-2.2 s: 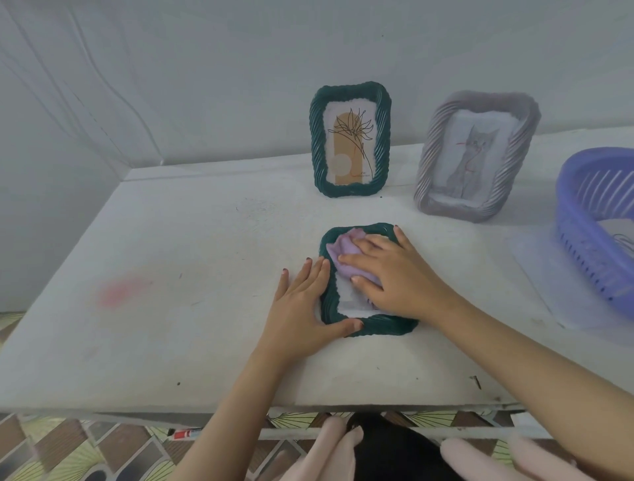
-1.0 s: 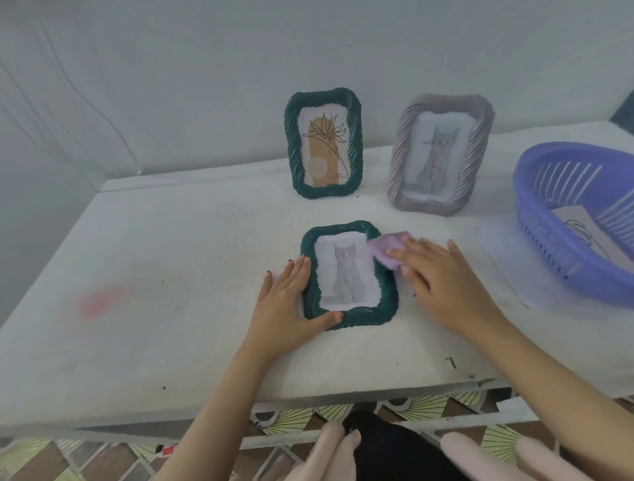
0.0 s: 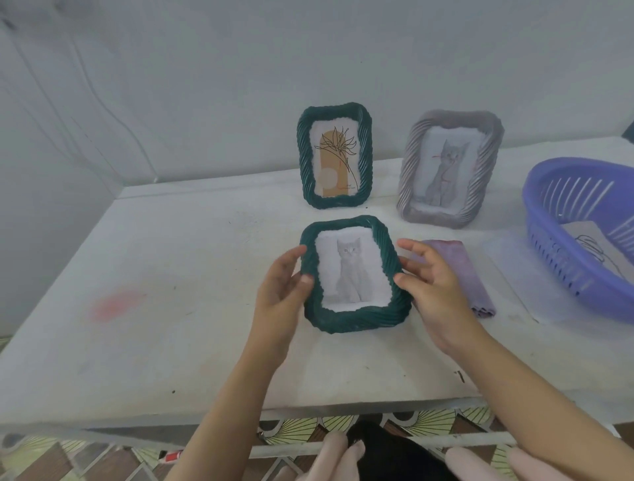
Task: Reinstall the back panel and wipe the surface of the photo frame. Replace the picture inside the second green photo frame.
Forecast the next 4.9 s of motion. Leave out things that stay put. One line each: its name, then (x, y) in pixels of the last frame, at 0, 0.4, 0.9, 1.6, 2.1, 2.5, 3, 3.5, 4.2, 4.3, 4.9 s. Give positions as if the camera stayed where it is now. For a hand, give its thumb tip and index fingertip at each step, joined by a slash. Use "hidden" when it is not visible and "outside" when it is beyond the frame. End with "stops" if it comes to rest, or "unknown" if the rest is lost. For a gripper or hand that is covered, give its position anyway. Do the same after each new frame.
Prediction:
green photo frame with cat picture: (354, 274) (337, 270) (306, 261) (246, 210) (225, 170) (226, 176) stops
green photo frame for botanical prints: (335, 156) (335, 156) (335, 156) (335, 156) (335, 156) (335, 156) (335, 156) (335, 155) (324, 194) (321, 196) (316, 240)
orange flower print: (335, 158) (335, 158) (335, 158) (335, 158) (335, 158) (335, 158) (335, 158) (334, 157) (320, 193) (316, 195) hidden
left hand: (317, 280)/(310, 248) (292, 285)/(294, 247) (258, 281)/(260, 240) (202, 230)/(201, 193) (187, 190)/(180, 147) (192, 194)/(185, 154) (195, 187)/(191, 143) (305, 180)/(292, 135) (316, 214)/(307, 170) (339, 217)/(318, 170) (278, 224)/(276, 199)
right hand: (394, 275)/(395, 239) (380, 268)/(379, 221) (363, 204)/(345, 195) (275, 147)/(261, 132) (239, 113)/(225, 109) (246, 124)/(233, 121) (259, 152)/(253, 122) (356, 160)/(363, 124) (348, 191)/(372, 146) (349, 192)/(366, 151) (394, 210)/(383, 193)

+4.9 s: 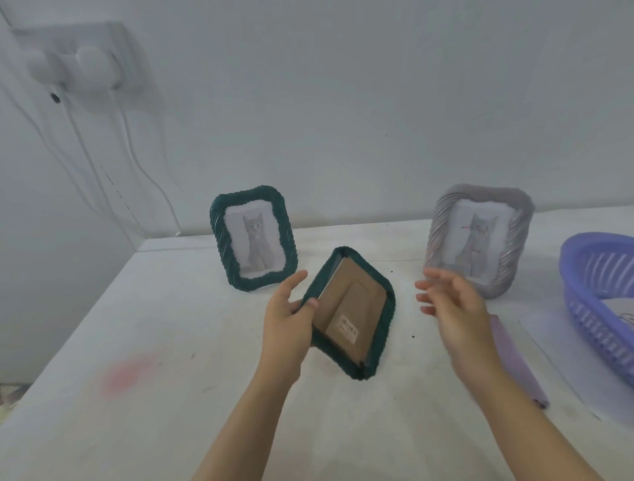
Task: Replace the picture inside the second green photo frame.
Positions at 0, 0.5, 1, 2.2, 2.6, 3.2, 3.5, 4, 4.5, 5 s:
green photo frame for botanical prints: (349, 312) (370, 338) (373, 359) stops
brown cardboard back panel: (350, 310) (369, 336) (371, 357) (371, 358) (371, 357) (368, 357) (370, 358) (370, 358) (372, 359) (367, 353)
left hand: (311, 295)/(309, 269) (326, 332)/(317, 301) (328, 338)/(321, 310) (370, 393)/(337, 301) (370, 388)/(337, 294) (350, 426)/(353, 396) (347, 422)/(354, 412) (344, 421)/(353, 415) (352, 409)/(354, 394) (375, 400)/(336, 333)
right hand: (432, 286)/(421, 269) (407, 321)/(423, 279) (399, 337)/(413, 298) (377, 384)/(383, 300) (376, 383)/(382, 296) (414, 425)/(400, 384) (407, 424)/(400, 394) (410, 422)/(404, 424) (416, 412)/(402, 384) (399, 364)/(401, 326)

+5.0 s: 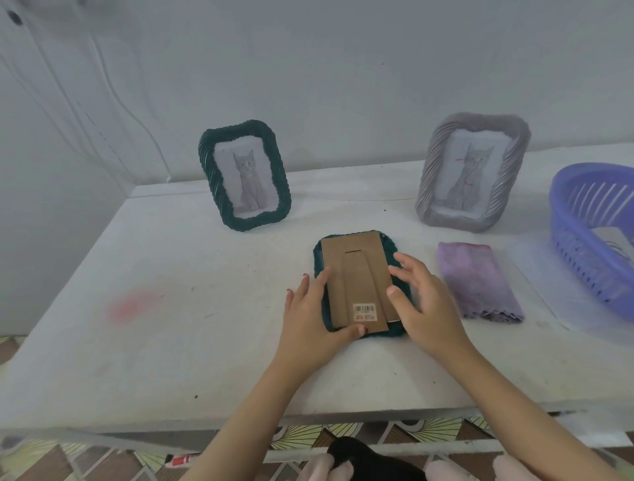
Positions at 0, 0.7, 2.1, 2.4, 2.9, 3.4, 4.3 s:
brown cardboard back panel: (359, 281) (354, 274) (265, 297) stops
orange flower print: hidden hidden (369, 274) (375, 273) (436, 256) (507, 259) (548, 284)
purple plastic basket: (598, 238) (598, 238) (598, 238) (598, 238) (598, 238) outside outside
left hand: (365, 319)/(328, 262) (346, 303)/(336, 263) (327, 310)/(327, 267) (341, 288)/(348, 267) (412, 268)/(414, 249) (488, 270)/(499, 250) (562, 298)/(546, 271)
right hand: (387, 286)/(391, 253) (398, 282)/(394, 257) (393, 283)/(398, 259) (407, 270)/(409, 254) (481, 270)/(478, 254) outside/(613, 282) outside

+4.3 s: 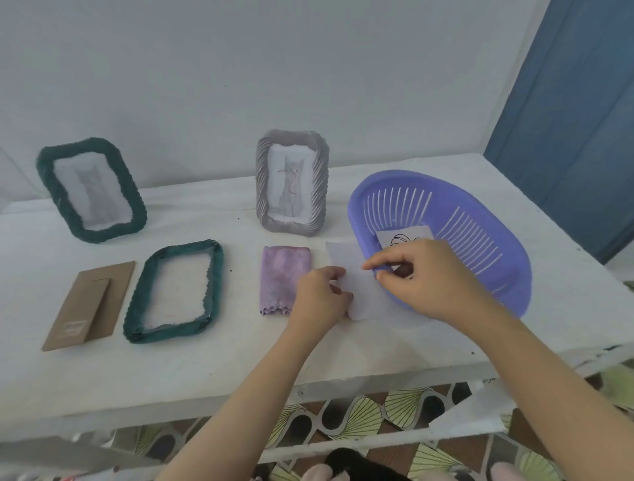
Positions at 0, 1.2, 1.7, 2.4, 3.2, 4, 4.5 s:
monstera leaf print: (406, 243) (416, 263) (390, 230) (233, 255) (172, 282) (167, 287) (166, 286)
purple plastic basket: (441, 244) (432, 255) (436, 244) stops
left hand: (346, 292)/(343, 269) (387, 265)/(366, 215) (367, 228)/(365, 197) (208, 249)/(216, 234) (147, 279)/(145, 264) (148, 294)/(141, 264) (150, 294)/(152, 268)
right hand: (378, 270)/(359, 267) (457, 261)/(445, 239) (424, 229)/(404, 227) (267, 255)/(250, 246) (201, 283)/(193, 276) (194, 287)/(197, 266) (195, 289)/(196, 271)

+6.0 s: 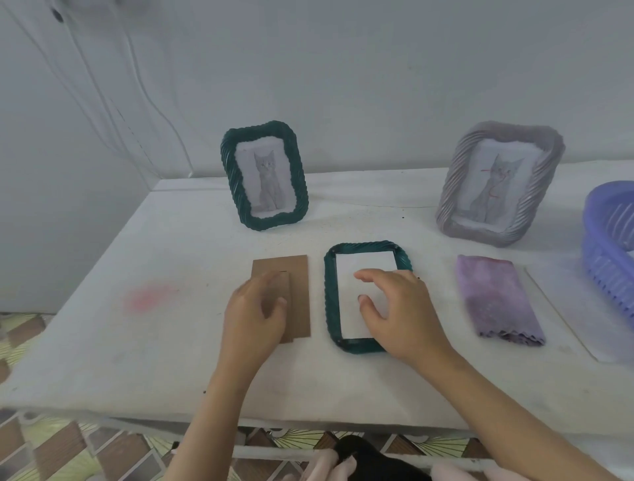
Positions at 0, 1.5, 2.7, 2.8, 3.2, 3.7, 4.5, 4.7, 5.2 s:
brown cardboard back panel: (280, 297) (364, 274) (373, 297) stops
left hand: (279, 297)/(279, 269) (359, 299)/(350, 248) (364, 309)/(351, 271) (361, 296)/(352, 273) (353, 280)/(335, 239) (351, 282)/(341, 241) (352, 283)/(345, 248) (347, 284)/(353, 258) (362, 343)/(377, 306)
right hand: (361, 293)/(353, 271) (387, 278)/(384, 260) (398, 298)/(392, 279) (395, 294)/(390, 281) (389, 268)/(395, 237) (386, 268)/(389, 237) (388, 270)/(387, 243) (390, 271)/(387, 247) (410, 346)/(392, 309)

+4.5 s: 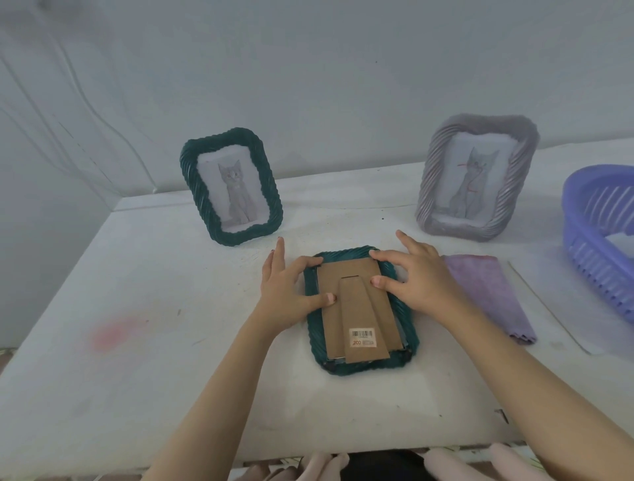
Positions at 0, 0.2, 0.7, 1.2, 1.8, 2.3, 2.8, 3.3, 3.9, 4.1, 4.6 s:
green photo frame for botanical prints: (360, 310) (361, 311) (361, 312) (360, 310) (361, 310) (360, 311) (360, 311) (360, 309) (307, 294) (333, 302) (360, 309)
monstera leaf print: hidden hidden hidden hidden hidden hidden hidden hidden hidden (333, 299) (360, 307)
left hand: (335, 295)/(324, 258) (329, 298)/(332, 269) (349, 363)/(362, 320) (346, 359)/(367, 318) (346, 349)/(365, 322) (343, 348)/(365, 321) (341, 346)/(365, 320) (348, 342)/(359, 307) (307, 275)/(312, 238) (294, 277)/(286, 245) (324, 318)/(312, 282)
right hand: (371, 278)/(368, 249) (372, 279)/(368, 253) (400, 361)/(378, 322) (397, 363)/(376, 329) (400, 355)/(393, 335) (399, 349)/(384, 331) (400, 343)/(385, 330) (414, 309)/(422, 271) (401, 300)/(388, 284) (390, 306)/(384, 281) (401, 310)/(404, 273)

